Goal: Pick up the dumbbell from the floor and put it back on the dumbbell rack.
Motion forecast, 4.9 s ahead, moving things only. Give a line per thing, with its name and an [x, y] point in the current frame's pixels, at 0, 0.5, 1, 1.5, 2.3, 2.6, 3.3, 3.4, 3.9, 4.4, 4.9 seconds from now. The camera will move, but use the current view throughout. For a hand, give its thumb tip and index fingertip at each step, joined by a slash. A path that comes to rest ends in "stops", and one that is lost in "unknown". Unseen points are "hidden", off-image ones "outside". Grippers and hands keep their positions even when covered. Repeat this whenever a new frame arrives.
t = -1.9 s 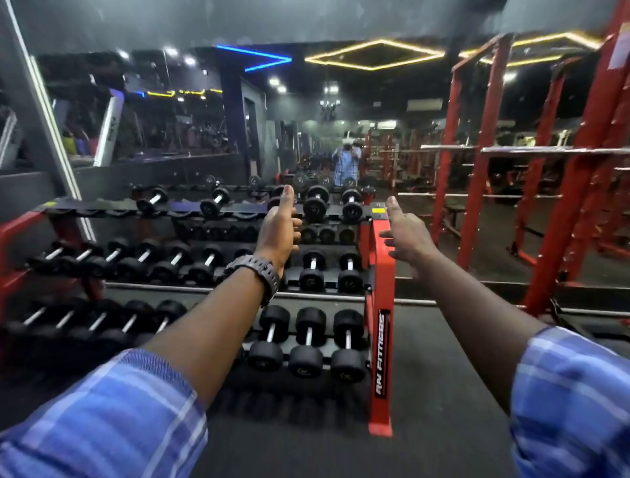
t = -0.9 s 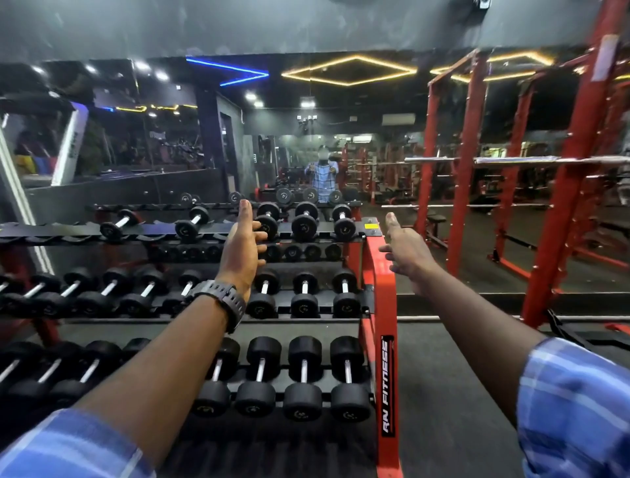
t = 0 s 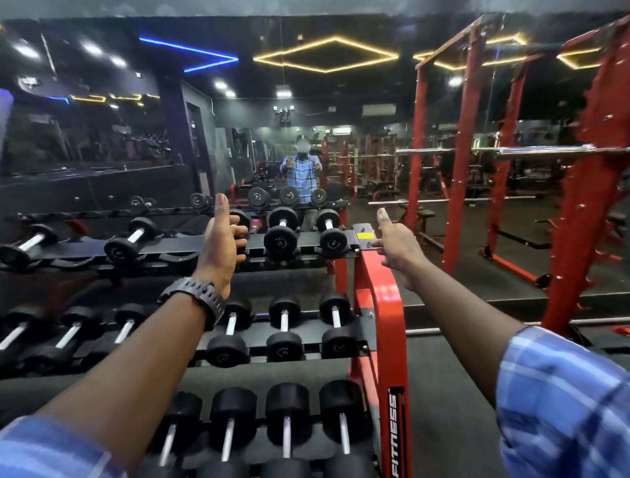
small black dumbbell: [331, 234] [331, 234] [331, 234] [331, 230] [325, 207] [289, 189] [179, 222] [182, 230] [190, 243] [184, 236] [184, 236]
left hand: [218, 194]/[243, 217] [274, 186]/[285, 201] [290, 185]/[300, 198] [326, 224]/[337, 229] [326, 216]/[326, 211] [281, 198]/[286, 193] [171, 220]/[171, 217] [171, 225]/[172, 220] [177, 235]/[183, 235] [193, 188]/[202, 193] [204, 181]/[212, 192]
right hand: [381, 207]/[374, 231] [358, 195]/[356, 213] [335, 191]/[333, 209] [324, 222]/[331, 229] [313, 193]/[315, 195] [275, 172]/[275, 177] [169, 211]/[170, 213] [174, 220]/[172, 223] [181, 229]/[189, 237] [215, 193]/[215, 205] [247, 175]/[249, 190]

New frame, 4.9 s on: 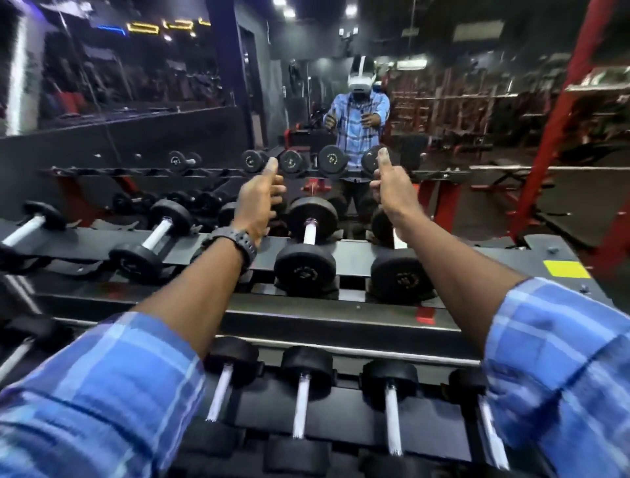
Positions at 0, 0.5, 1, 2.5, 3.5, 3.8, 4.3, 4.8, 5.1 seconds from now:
large black dumbbell: [309, 242] [309, 242] [309, 242] [347, 180] [534, 246] [498, 254] stops
left hand: [273, 158]/[289, 182] [217, 123]/[259, 158] [212, 171]/[259, 201] [340, 213]/[345, 206] [566, 261]/[577, 259] [522, 259]/[523, 261] [517, 244]/[520, 263] [549, 150]/[521, 172] outside/[613, 87]
right hand: [381, 146]/[370, 180] [390, 122]/[370, 171] [341, 154]/[325, 196] [326, 153]/[325, 154] [508, 236]/[510, 237] [481, 246]/[490, 245] [487, 243]/[494, 252] outside unknown

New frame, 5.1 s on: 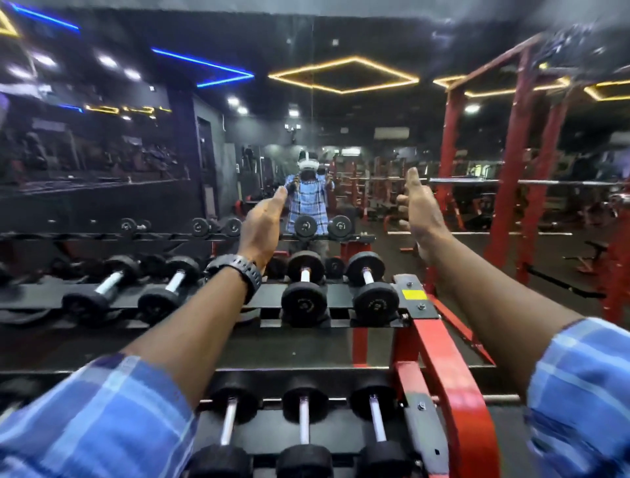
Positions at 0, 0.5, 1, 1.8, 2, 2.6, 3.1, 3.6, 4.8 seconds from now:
left hand: [281, 185]/[296, 200] [301, 199]/[303, 217] [344, 210]/[330, 229] unknown
right hand: [413, 164]/[398, 186] [503, 187]/[452, 219] outside/[559, 241] unknown

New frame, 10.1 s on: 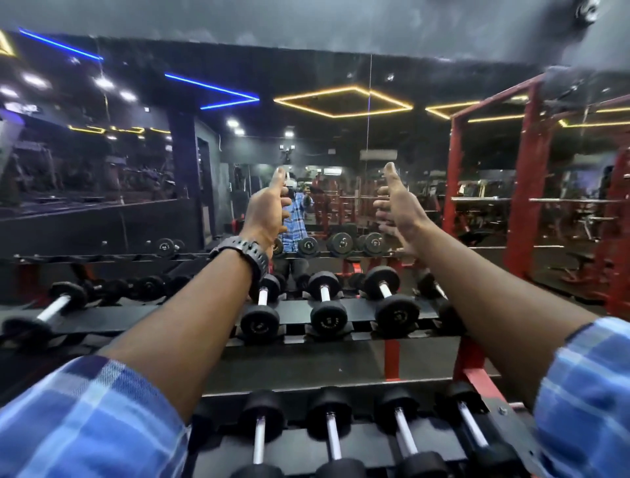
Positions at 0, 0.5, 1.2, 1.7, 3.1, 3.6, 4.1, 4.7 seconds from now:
left hand: [281, 169]/[295, 192] [551, 127]/[501, 184] unknown
right hand: [388, 166]/[378, 187] outside unknown

